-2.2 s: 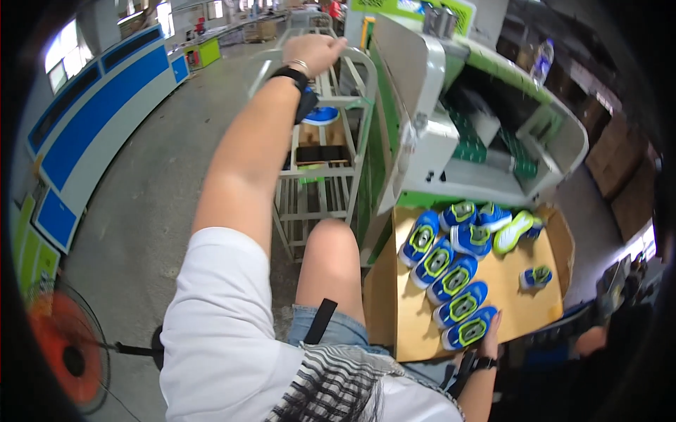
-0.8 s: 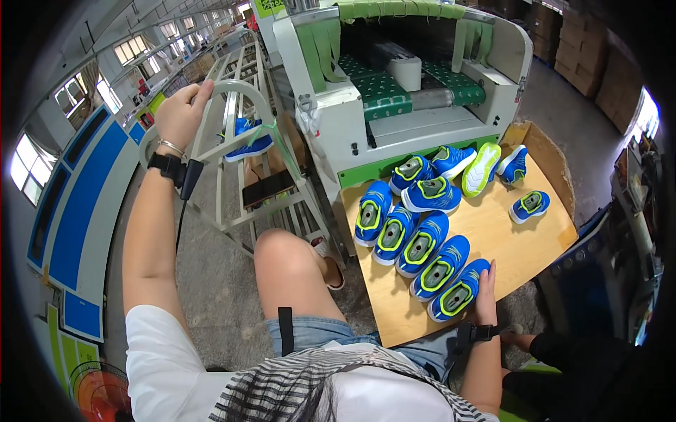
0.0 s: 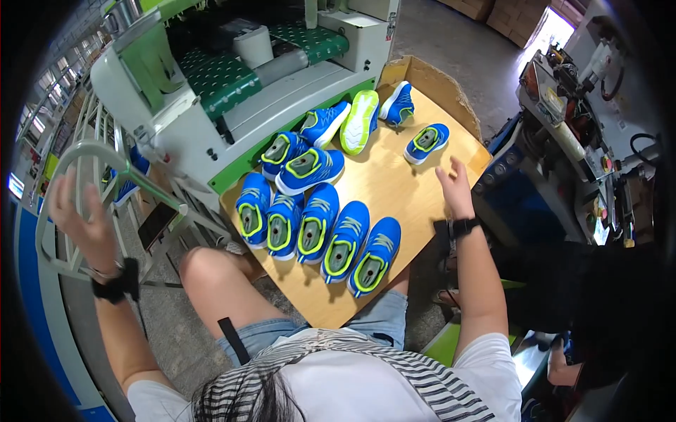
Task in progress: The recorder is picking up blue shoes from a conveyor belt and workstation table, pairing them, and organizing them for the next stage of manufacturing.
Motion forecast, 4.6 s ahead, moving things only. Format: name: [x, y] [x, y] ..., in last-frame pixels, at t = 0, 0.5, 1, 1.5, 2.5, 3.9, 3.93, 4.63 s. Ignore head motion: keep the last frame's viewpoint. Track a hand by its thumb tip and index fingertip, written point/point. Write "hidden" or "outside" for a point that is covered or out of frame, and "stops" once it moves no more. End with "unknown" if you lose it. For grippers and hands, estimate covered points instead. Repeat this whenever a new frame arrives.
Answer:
blue sneaker with lime collar: [427, 142] [409, 171] [401, 160] [257, 58] [184, 49] stops
blue sneaker with lime collar: [375, 256] [375, 256] [374, 257] [402, 245] [268, 9] stops
blue sneaker with lime collar: [345, 243] [345, 243] [345, 243] [345, 243] [345, 243] [364, 226] [369, 225] [320, 22]
blue sneaker with lime sole: [359, 121] [359, 121] [359, 121] [359, 121] [359, 121] [220, 76] [221, 74] [217, 49]
left hand: [85, 187]/[73, 169] [341, 208]/[343, 182] [414, 172]/[395, 140] [295, 65]/[257, 45] [308, 238]/[303, 195] [231, 71]/[196, 62] [233, 70]/[197, 61] [262, 96]/[231, 67]
right hand: [436, 169]/[450, 157] [410, 179]/[417, 153] [351, 280]/[390, 236] [407, 271]/[429, 236] [347, 70]/[364, 43] [366, 260]/[379, 223] [372, 259]/[387, 223] [325, 32]/[339, 5]

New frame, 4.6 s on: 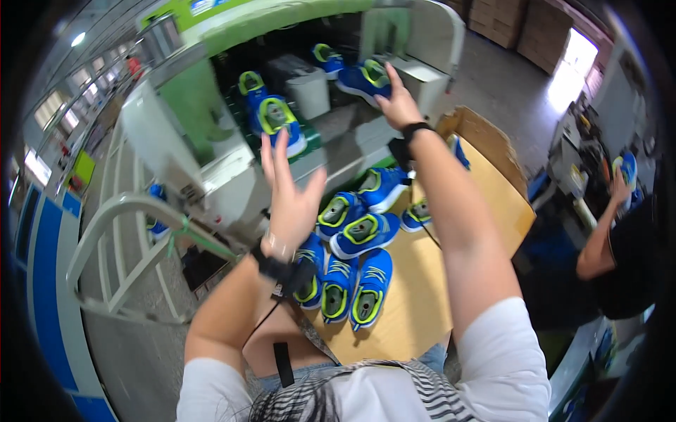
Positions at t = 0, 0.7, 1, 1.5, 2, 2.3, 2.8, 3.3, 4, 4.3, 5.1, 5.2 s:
blue sneaker with lime collar: [367, 82] [332, 71] [332, 71] [332, 71] [332, 71] [332, 71] [332, 71] [332, 71] hidden hidden hidden hidden
blue sneaker with lime collar: [458, 153] [454, 170] [483, 254] [466, 277] [462, 276] [468, 275] [359, 86] [330, 73] stops
blue sneaker with lime collar: [416, 215] [416, 215] [416, 215] [442, 255] [436, 251] [397, 190] [272, 133] [248, 116] stops
blue sneaker with lime collar: hidden hidden hidden [435, 151] [435, 151] [435, 151] [435, 151] [430, 152] [430, 292] [432, 289] [432, 271] [429, 270]
blue sneaker with lime collar: [364, 234] [364, 234] [364, 234] [364, 234] [364, 234] [364, 234] [364, 234] [364, 234] [359, 236] [373, 227] [411, 298] [404, 287]
blue sneaker with lime collar: [371, 288] [371, 288] [371, 288] [371, 288] [371, 288] [371, 288] [371, 288] [371, 288] [371, 288] [371, 288] [371, 288] [358, 296]
left hand: [315, 173]/[279, 136] [337, 303]/[325, 266] [405, 250]/[412, 206] [421, 263]/[430, 240] [437, 272]/[418, 229] [377, 186]/[404, 192] [260, 146]/[289, 144] [345, 311]/[341, 272] [351, 248]/[356, 211] [376, 243]/[373, 206] [405, 292]/[407, 264] [395, 285]/[395, 261]
right hand: [371, 93]/[385, 62] [449, 189]/[464, 172] [474, 280]/[491, 255] [443, 295]/[478, 278] [443, 294]/[474, 277] [455, 287]/[482, 269] [365, 91]/[379, 74] [415, 154]/[422, 151] [431, 311]/[445, 286] [430, 307]/[448, 283] [432, 280]/[446, 259] [433, 278]/[447, 258]

